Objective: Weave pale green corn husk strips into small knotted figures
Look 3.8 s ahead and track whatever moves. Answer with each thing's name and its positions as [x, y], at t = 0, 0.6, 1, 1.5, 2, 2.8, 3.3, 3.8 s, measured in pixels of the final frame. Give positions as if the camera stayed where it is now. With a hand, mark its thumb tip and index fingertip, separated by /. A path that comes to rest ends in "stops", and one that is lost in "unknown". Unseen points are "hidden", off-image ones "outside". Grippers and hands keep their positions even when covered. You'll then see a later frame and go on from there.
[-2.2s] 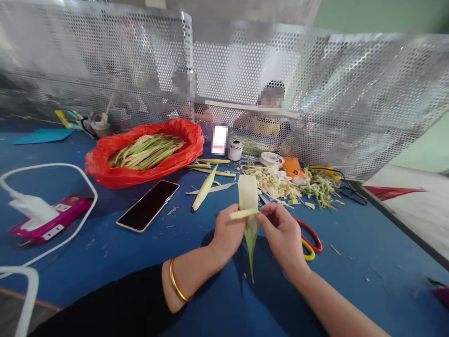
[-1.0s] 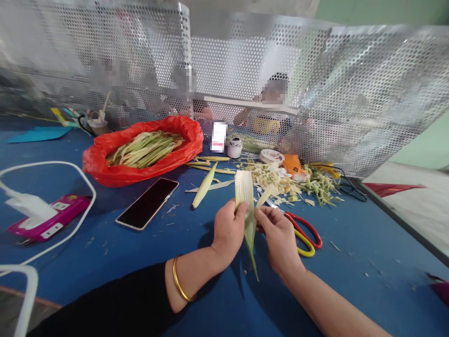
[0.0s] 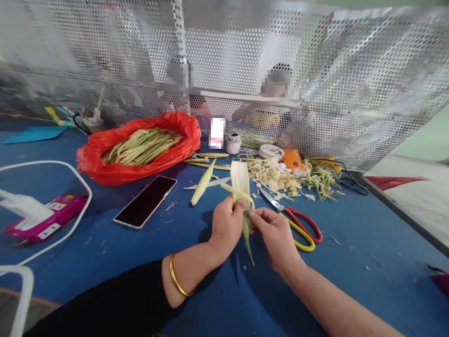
wide pale green corn husk: [243, 200] [238, 198] [237, 196] [234, 196] [231, 193] [247, 205] [256, 218] [256, 219]
thin corn husk strip: [246, 197] [245, 194] [247, 194] [254, 196] [276, 207] [235, 249] hidden hidden
left hand: [242, 200]/[243, 208] [237, 197]/[239, 204] [236, 196]/[238, 202] [233, 194]/[235, 202] [232, 194]/[231, 202] [254, 203]/[251, 207] [266, 212]/[263, 215] [264, 213]/[271, 218]
right hand: [247, 210]/[251, 221] [246, 209]/[249, 220] [248, 209]/[252, 224] [258, 206]/[255, 215] [280, 200]/[278, 208] [261, 217]/[268, 229] [260, 215]/[260, 222] [261, 219]/[263, 225]

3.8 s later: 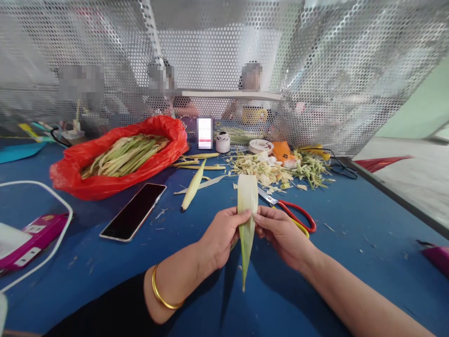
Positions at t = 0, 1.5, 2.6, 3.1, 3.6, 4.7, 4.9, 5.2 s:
wide pale green corn husk: [247, 217] [247, 210] [244, 227] [245, 243] [238, 240] [240, 207] [237, 204] [237, 201]
thin corn husk strip: hidden hidden hidden [265, 241] [264, 242] [251, 204] [253, 199] [243, 211]
left hand: [254, 211]/[262, 215] [251, 211]/[250, 213] [258, 209]/[259, 220] [258, 206]/[257, 214] [253, 204]/[250, 215] [244, 205]/[242, 215] [239, 205]/[237, 215] [239, 203]/[231, 216]
right hand: [250, 217]/[254, 223] [251, 210]/[254, 224] [255, 204]/[258, 224] [254, 213]/[257, 226] [259, 205]/[265, 225] [240, 221]/[248, 226] [241, 218]/[249, 225] [235, 229]/[244, 231]

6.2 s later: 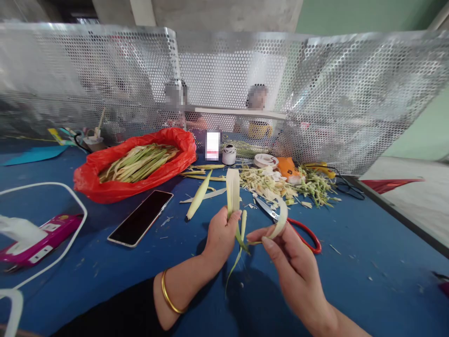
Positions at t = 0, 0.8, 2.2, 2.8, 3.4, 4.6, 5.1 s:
wide pale green corn husk: [234, 206] [234, 205] [256, 244] [254, 248] [256, 249] [249, 250] [250, 257]
thin corn husk strip: [280, 223] [244, 253] [240, 274] [240, 274] [240, 274] [240, 274] hidden
left hand: [239, 209]/[237, 220] [242, 207]/[239, 218] [263, 223]/[257, 231] [263, 224]/[258, 232] [263, 224]/[257, 233] [256, 220]/[254, 229] [259, 222]/[255, 231]
right hand: [265, 239]/[258, 237] [245, 261]/[254, 270] [258, 225]/[258, 236] [255, 227]/[262, 242] [256, 228]/[259, 241] [260, 226]/[260, 232] [256, 226]/[258, 237]

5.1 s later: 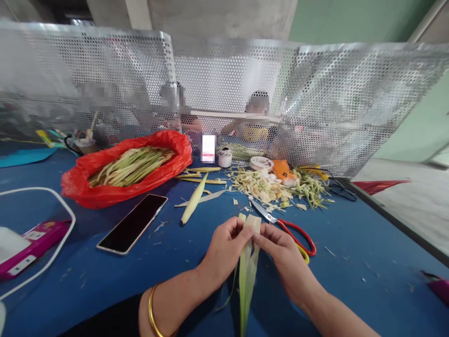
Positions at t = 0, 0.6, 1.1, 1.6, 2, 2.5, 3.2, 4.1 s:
wide pale green corn husk: [246, 262] [236, 260] [235, 261] [238, 245] [241, 244] [232, 228] [221, 218] [226, 222]
curved corn husk strip: [256, 234] [259, 239] [249, 235] [266, 231] [273, 240] [290, 292] [316, 285] [268, 268]
left hand: [254, 226]/[251, 236] [244, 221]/[242, 233] [247, 220]/[243, 232] [245, 219]/[240, 235] [246, 220]/[240, 235] [236, 212]/[231, 226] [225, 203]/[222, 215] [229, 207]/[227, 220]
right hand: [251, 231]/[253, 241] [256, 235]/[257, 244] [236, 248]/[238, 253] [249, 241]/[249, 246] [242, 245]/[249, 250] [256, 267]/[259, 270] [302, 297]/[284, 290] [259, 241]/[258, 240]

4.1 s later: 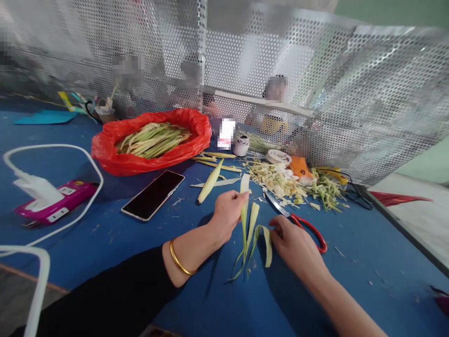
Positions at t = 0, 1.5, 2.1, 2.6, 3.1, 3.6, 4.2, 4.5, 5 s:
wide pale green corn husk: [244, 206] [264, 256] [273, 243] [275, 245] [272, 243] [271, 240] [271, 243] [274, 242] [277, 251]
left hand: [248, 193]/[245, 204] [270, 232]/[274, 221] [285, 234]/[278, 236] [281, 223]/[274, 229] [276, 220]/[270, 226] [275, 216]/[271, 226] [281, 218]/[276, 228] [278, 213]/[275, 224] [284, 219]/[278, 228]
right hand: [272, 229]/[271, 228] [273, 222]/[280, 236] [284, 214]/[287, 226] [277, 219]/[279, 231] [271, 222]/[275, 234] [274, 221]/[274, 231] [275, 222]/[276, 234] [278, 220]/[277, 232] [278, 221]/[281, 237]

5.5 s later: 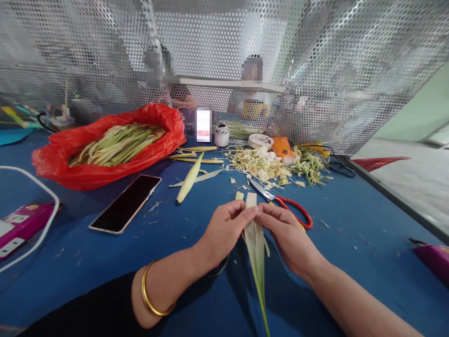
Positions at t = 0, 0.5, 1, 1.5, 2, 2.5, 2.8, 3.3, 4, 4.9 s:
wide pale green corn husk: [255, 247] [253, 257] [255, 252] [246, 234] [247, 223] [242, 213] [243, 209] [237, 200] [225, 196] [214, 201]
tapered corn husk strip: hidden [262, 238] [269, 230] [248, 211] [256, 202] [251, 198] [253, 201] [236, 212] [382, 256] [235, 242]
left hand: [261, 206]/[254, 222] [262, 207]/[254, 225] [255, 201]/[251, 218] [236, 185]/[235, 207] [251, 203]/[247, 215] [246, 199]/[241, 212] [250, 203]/[245, 217] [243, 198]/[240, 211] [228, 188]/[227, 202] [225, 176]/[239, 198]
right hand: [251, 211]/[259, 226] [257, 205]/[263, 225] [260, 207]/[267, 225] [244, 217]/[254, 230] [247, 212]/[254, 223] [245, 216]/[253, 225] [249, 213]/[256, 225] [248, 213]/[252, 225] [323, 222]/[317, 227] [230, 171]/[233, 183]

